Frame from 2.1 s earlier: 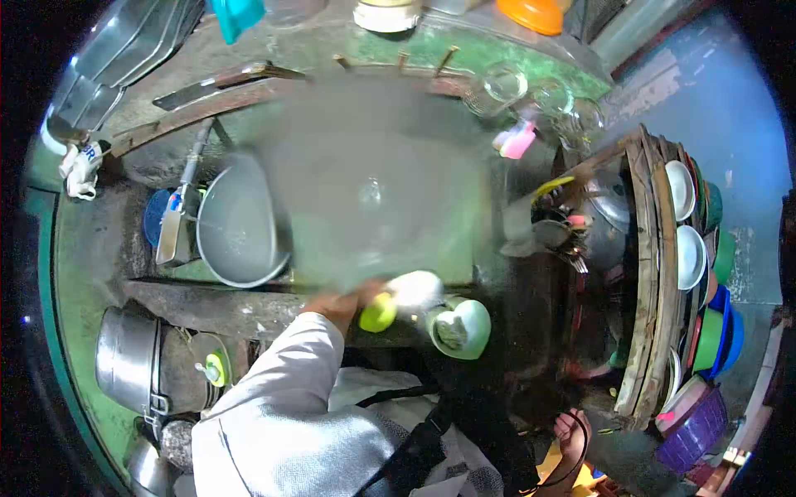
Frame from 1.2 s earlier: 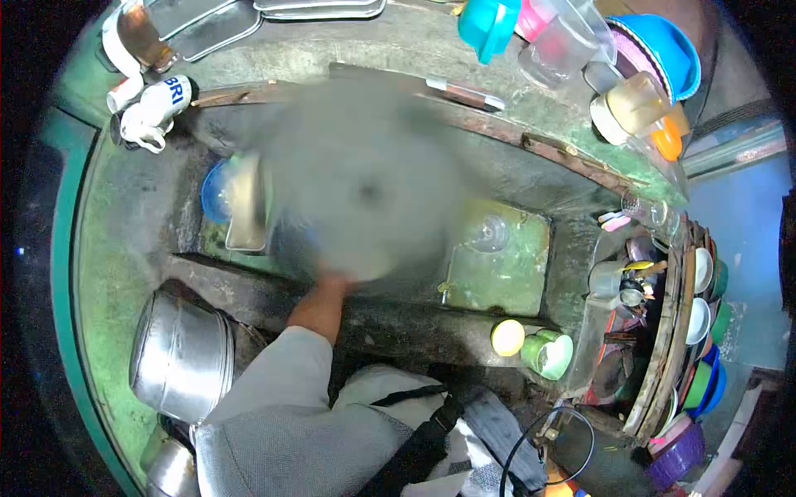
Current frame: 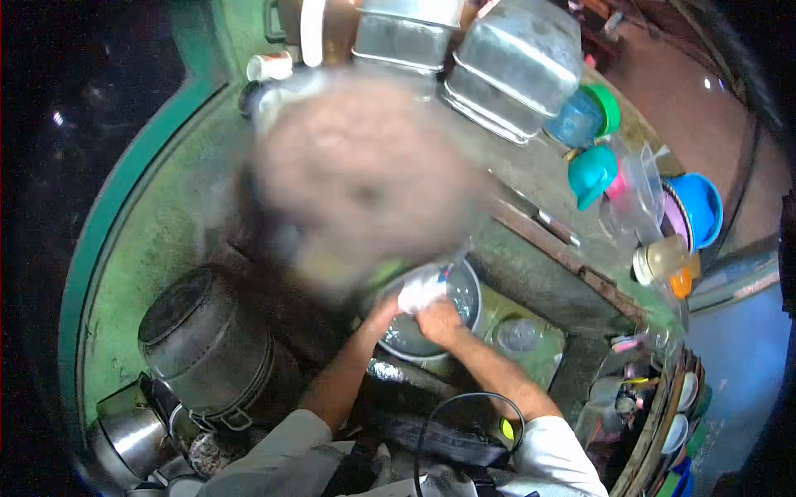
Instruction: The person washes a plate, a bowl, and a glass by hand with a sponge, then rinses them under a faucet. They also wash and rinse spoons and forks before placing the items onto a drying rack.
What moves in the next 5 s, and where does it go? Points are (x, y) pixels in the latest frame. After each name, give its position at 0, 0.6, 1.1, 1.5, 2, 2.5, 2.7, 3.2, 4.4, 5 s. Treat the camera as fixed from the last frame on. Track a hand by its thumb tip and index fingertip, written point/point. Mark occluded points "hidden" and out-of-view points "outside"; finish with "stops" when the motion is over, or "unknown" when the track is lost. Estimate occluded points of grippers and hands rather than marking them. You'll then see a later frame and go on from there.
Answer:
small white bowl: (423, 290) (419, 307) (473, 343) (589, 415) (665, 479) (660, 466) stops
left hand: (409, 283)/(407, 272) (420, 274)/(422, 266) (466, 318)/(478, 324) (583, 413)/(583, 400) (530, 407)/(528, 402) (459, 411)/(452, 410) (481, 416)/(475, 412) (521, 389)/(521, 375) (490, 369)/(487, 354) (469, 364)/(464, 355)
right hand: (421, 317)/(418, 306) (422, 323)/(420, 313) (495, 356)/(491, 340) (590, 434)/(597, 410) (668, 483)/(665, 479) (666, 469)/(664, 464) (652, 468)/(662, 466) (616, 479)/(612, 480) (498, 383)/(516, 357) (503, 369)/(525, 357)

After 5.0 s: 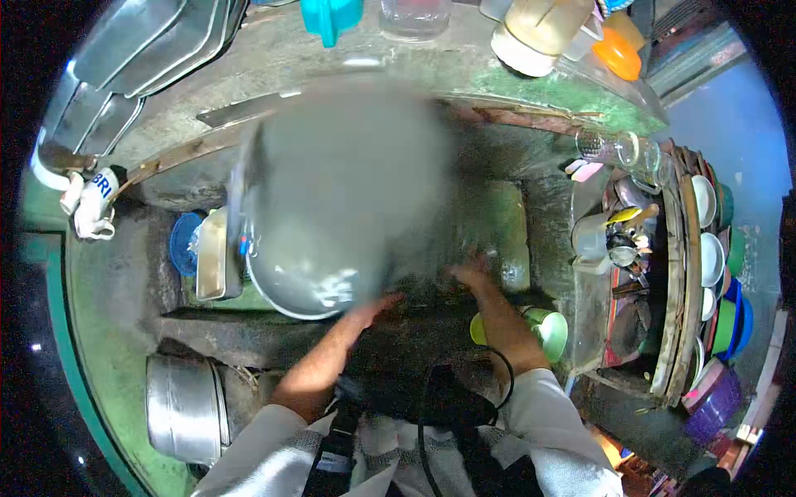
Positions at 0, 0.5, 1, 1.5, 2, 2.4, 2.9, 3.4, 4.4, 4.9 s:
clear round lid: hidden (461, 262) (490, 278) (516, 328) (424, 297) hidden hidden hidden (500, 419) hidden
worn green sponge: hidden hidden hidden hidden hidden hidden hidden (549, 320) (504, 382) (456, 395)
left hand: (394, 287)/(390, 276) (465, 293)/(442, 211) (386, 264)/(406, 250) (407, 262)/(420, 275) (385, 286)/(397, 272) (290, 270)/(287, 266) (398, 256)/(387, 234) (454, 331)/(464, 299) (457, 377)/(500, 350) (449, 432)/(472, 385)
right hand: (445, 269)/(467, 240) (493, 243)/(465, 227) (514, 250)/(482, 250) (558, 310)/(518, 291) (438, 280)/(427, 263) (453, 306)/(451, 294) (548, 338)/(551, 330) (552, 323)/(561, 314) (500, 407)/(492, 412) (465, 403)/(449, 402)

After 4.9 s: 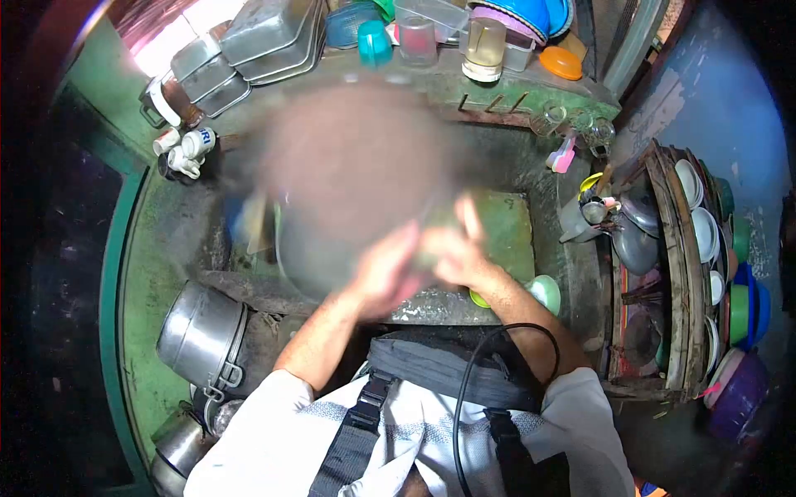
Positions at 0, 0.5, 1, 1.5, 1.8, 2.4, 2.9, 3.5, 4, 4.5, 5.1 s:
clear round lid: hidden hidden hidden (485, 211) (456, 225) (436, 199) (433, 219) (430, 238) hidden hidden hidden
worn green sponge: (429, 255) hidden hidden hidden hidden hidden hidden hidden (506, 278) (503, 281) (499, 275)
left hand: (407, 219)/(431, 216) (404, 220)/(422, 217) (477, 243)/(468, 206) (478, 217)/(461, 187) (438, 209)/(443, 214) (424, 201)/(428, 212) (428, 207)/(442, 205) (413, 223)/(412, 213) (342, 238)/(342, 237) (354, 207)/(351, 197) (314, 223)/(315, 216)
right hand: (430, 243)/(415, 226) (445, 208)/(437, 188) (474, 196)/(455, 198) (496, 199)/(478, 195) (487, 205)/(489, 205) (438, 196)/(444, 182) (441, 210)/(443, 196) (440, 205)/(425, 210) (509, 245)/(506, 252) (507, 254)/(505, 265) (501, 246)/(502, 256)

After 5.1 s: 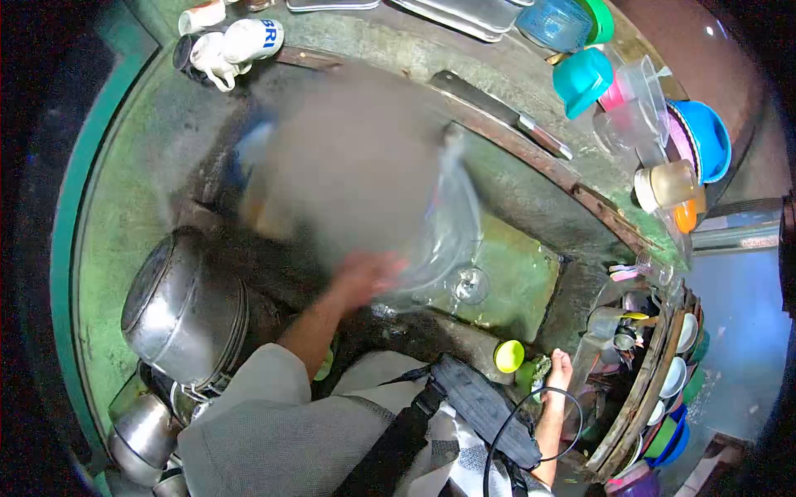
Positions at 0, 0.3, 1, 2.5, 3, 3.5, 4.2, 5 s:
worn green sponge: (542, 370) (542, 370) (545, 382) (533, 443) (547, 443) (549, 381) (548, 382) hidden
left hand: (391, 246)/(387, 224) (399, 236)/(394, 208) (388, 250)/(398, 243) (604, 410)/(623, 401) (617, 385)/(610, 374) (470, 289)/(471, 279) (384, 227)/(381, 226) (423, 239)/(423, 239)
right hand: (556, 347)/(552, 355) (557, 347)/(551, 352) (558, 364)/(553, 369) (546, 433)/(539, 433) (560, 435)/(554, 434) (551, 389)/(558, 381) (552, 382)/(549, 380) (452, 246)/(447, 242)

